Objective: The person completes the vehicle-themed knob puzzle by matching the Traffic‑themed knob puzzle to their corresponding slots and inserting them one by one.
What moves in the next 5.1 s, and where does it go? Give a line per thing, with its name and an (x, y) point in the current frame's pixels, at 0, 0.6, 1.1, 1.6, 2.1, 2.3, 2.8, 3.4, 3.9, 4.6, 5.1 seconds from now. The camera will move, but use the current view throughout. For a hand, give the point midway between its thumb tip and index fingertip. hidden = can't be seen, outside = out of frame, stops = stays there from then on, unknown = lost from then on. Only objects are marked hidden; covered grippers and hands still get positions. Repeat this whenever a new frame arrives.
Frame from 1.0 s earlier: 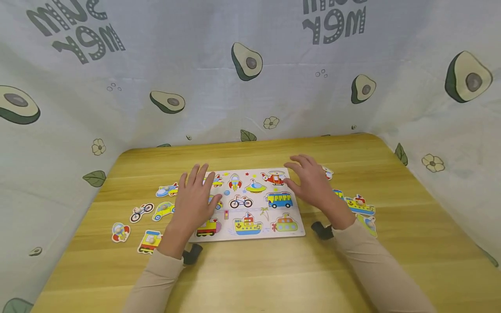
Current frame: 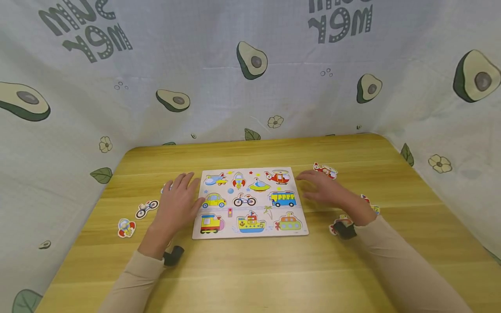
airplane puzzle piece: (173, 188) (173, 188) (173, 188) (173, 188) (175, 188) (176, 187) (176, 187) (176, 186) (178, 180) (199, 169) (214, 172)
left hand: (209, 191) (195, 195) (175, 195) (170, 185) (178, 185) (178, 186) (178, 187) (180, 186) (181, 180) (202, 169) (218, 172)
right hand: (310, 188) (304, 201) stops

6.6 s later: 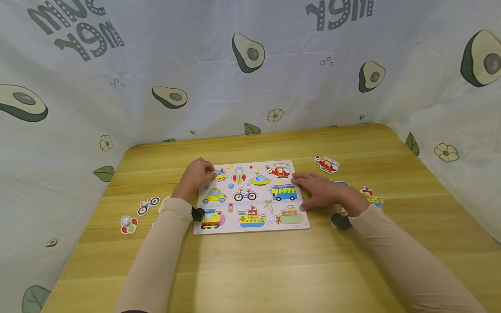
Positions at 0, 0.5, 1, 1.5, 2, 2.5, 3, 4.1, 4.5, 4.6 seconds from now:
yellow car puzzle piece: (165, 204) (165, 204) (165, 204) (165, 204) (171, 202) (172, 203) (172, 196) (213, 194) stops
left hand: (223, 174) (223, 175) (212, 172) (176, 189) (178, 203) (179, 202) (181, 195) (220, 191) stops

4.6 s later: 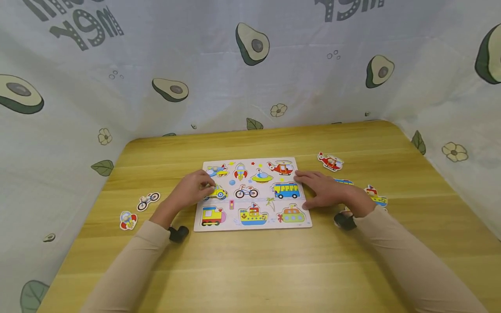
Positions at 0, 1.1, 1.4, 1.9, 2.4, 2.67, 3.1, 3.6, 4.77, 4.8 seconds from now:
train puzzle piece: (159, 232) (159, 232) (159, 232) (159, 232) (159, 232) (159, 232) (158, 231) (159, 232) (168, 222) (169, 222)
left hand: (223, 190) (225, 192) (224, 192) (223, 194) (193, 203) (169, 211) (166, 229) (168, 232) (176, 224) (177, 224)

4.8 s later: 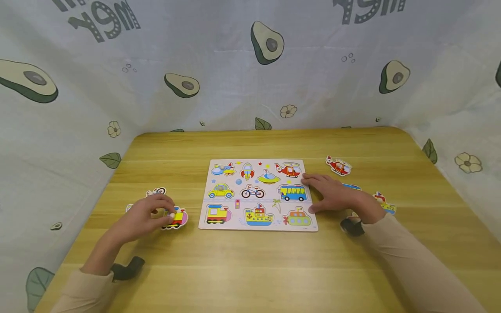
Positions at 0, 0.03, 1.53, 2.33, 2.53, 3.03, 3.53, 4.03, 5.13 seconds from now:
train puzzle piece: (175, 218) (176, 218) (212, 214) (217, 216) stops
left hand: (182, 220) (183, 220) (218, 213) (226, 217) (226, 217) (226, 216) (200, 214) (156, 208) (134, 216)

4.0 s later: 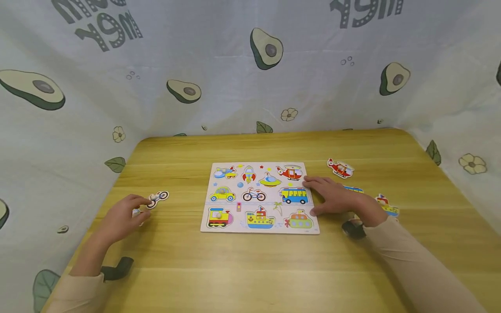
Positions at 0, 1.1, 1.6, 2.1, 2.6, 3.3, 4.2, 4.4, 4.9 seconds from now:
rocket puzzle piece: hidden (135, 217) (147, 205) (201, 199) (235, 197) (252, 194) (248, 176) stops
left hand: (159, 211) (138, 218) (153, 207) (210, 201) (245, 200) (262, 194) (257, 175) stops

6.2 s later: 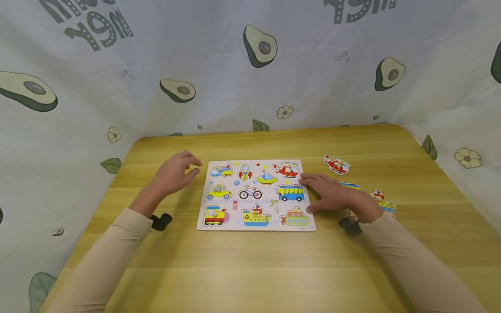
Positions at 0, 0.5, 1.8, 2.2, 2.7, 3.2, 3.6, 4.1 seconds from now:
bicycle puzzle piece: (153, 199) (153, 199) (159, 191) (181, 181) (194, 182) (214, 189) (222, 190) (239, 189)
left hand: (208, 169) (165, 192) (164, 193) (186, 184) (202, 183) (221, 190) (230, 191) (247, 189)

